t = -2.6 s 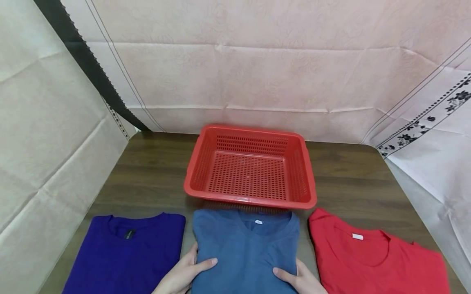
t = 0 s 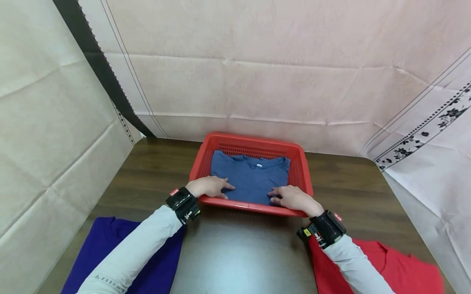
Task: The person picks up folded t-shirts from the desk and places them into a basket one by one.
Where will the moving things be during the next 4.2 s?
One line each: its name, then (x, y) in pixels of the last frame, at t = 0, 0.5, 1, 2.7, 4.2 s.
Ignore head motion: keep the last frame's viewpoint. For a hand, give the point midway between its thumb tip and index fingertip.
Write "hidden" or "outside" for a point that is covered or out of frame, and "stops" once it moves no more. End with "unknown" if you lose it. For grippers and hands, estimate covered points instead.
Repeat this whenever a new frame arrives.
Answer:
folded dark purple t-shirt: (127, 260) (127, 260) (127, 260) (150, 234) (249, 182)
left hand: (230, 193) (204, 186) (92, 236) unknown
right hand: (267, 198) (233, 208) (183, 249) (190, 215) (272, 178)

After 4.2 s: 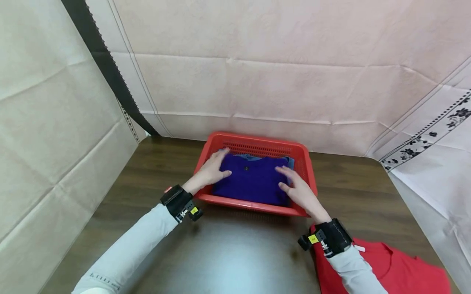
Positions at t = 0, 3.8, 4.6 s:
folded dark purple t-shirt: (252, 181) (231, 168) hidden
folded red t-shirt: (384, 270) (316, 194) (260, 175)
left hand: (229, 163) (269, 171) (223, 161)

